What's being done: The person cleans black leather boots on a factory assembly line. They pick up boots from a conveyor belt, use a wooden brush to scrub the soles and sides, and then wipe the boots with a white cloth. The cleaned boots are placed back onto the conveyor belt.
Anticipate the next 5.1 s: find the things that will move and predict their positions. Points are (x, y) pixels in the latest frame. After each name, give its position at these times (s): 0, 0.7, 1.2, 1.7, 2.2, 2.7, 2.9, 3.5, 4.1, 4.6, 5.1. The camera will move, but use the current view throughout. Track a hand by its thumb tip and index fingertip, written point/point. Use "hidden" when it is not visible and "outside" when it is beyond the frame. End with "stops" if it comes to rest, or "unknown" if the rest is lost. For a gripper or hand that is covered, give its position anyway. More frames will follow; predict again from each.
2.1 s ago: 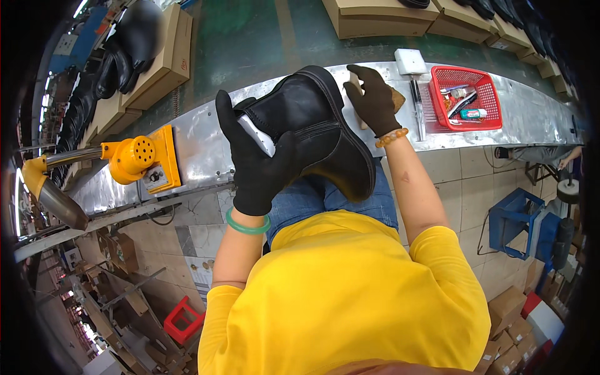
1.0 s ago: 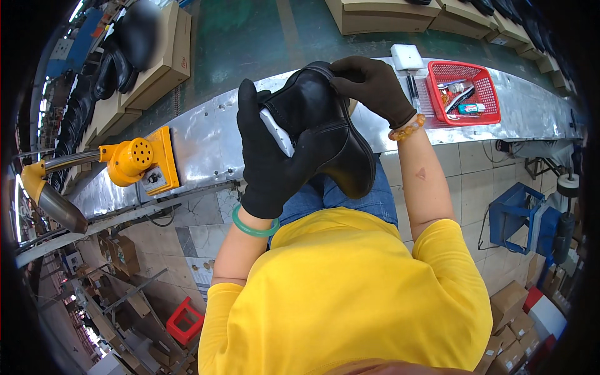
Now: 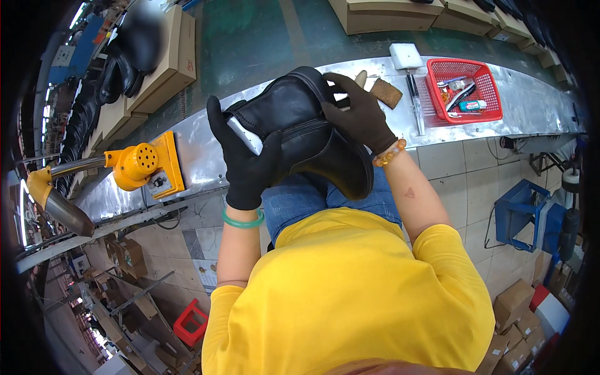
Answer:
black leather ankle boot: (305, 129) (293, 135) (313, 128) (315, 126) (321, 129) (325, 135) (325, 135) (327, 141) (328, 144) (324, 151) (321, 151)
black-handled pen-like tool: (415, 101) (411, 89) (337, 96) (328, 153) (353, 157) (353, 163) (357, 169) (370, 145) (370, 148) (374, 164) (351, 153)
white foam block: (405, 56) (405, 56) (268, 50) (250, 111) (286, 135) (283, 151) (290, 155) (285, 154) (286, 155) (265, 150) (270, 128)
left hand: (276, 135)/(214, 98) (257, 139)/(215, 113) (265, 108)/(237, 86) (275, 133)/(224, 96) (277, 143)/(245, 123) (286, 145)/(260, 111) (286, 165)/(260, 127) (264, 143)/(262, 132) (284, 162)/(259, 134) (237, 136)/(240, 127) (253, 143)/(233, 105)
right hand: (324, 108)/(327, 80) (408, 103)/(417, 87) (351, 130)/(341, 99) (332, 190)/(319, 175) (363, 188)/(352, 179) (370, 189)/(360, 187) (379, 200)/(369, 192) (365, 179)/(365, 162) (366, 182)/(367, 172) (373, 206)/(376, 192) (359, 189)/(353, 176)

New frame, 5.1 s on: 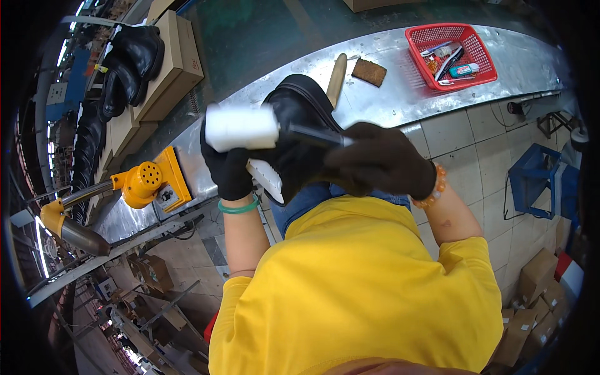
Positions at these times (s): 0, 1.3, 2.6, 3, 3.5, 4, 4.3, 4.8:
black leather ankle boot: (305, 141) (290, 140) (277, 147) (271, 133) (330, 80) outside outside outside
black-handled pen-like tool: (321, 137) (273, 81) (397, 75) stops
white foam block: (241, 128) (235, 77) (369, 33) stops
left hand: (235, 144)/(214, 112) (216, 123)/(210, 101) (215, 150)/(218, 129) (214, 154)/(215, 128) (239, 116)/(233, 92) (293, 136)/(276, 115) (295, 130)/(278, 112) (277, 109)/(265, 96)
right hand: (345, 173)/(335, 161) (297, 101)/(276, 95) (336, 193)/(339, 126) (350, 171)/(355, 110) (384, 117)/(382, 76) outside outside (281, 106)/(274, 86)

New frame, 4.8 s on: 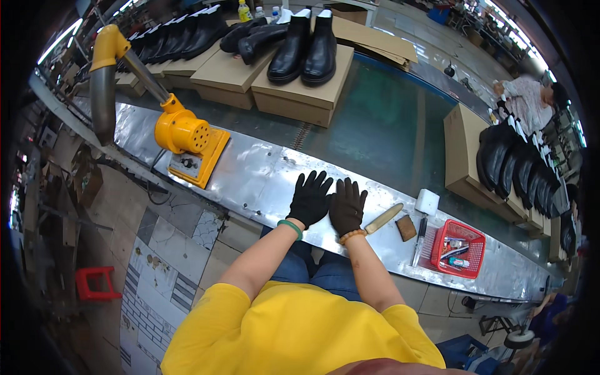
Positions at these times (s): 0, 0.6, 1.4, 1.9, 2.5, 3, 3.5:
black leather ankle boot: (262, 40) (262, 40) (259, 36) (252, 95) (305, 208) (304, 223) (303, 226)
left hand: (330, 197)/(330, 180) (289, 122)/(270, 113) (247, 48)/(241, 50) (215, 137)/(220, 126) (242, 213)/(240, 187) (242, 209)/(238, 182) (258, 207)/(249, 177)
right hand: (333, 197)/(342, 180) (331, 204)/(342, 190) (327, 206)/(339, 186) (331, 196)/(346, 178) (352, 208)/(353, 191) (356, 229)/(359, 212) (358, 239)/(363, 218)

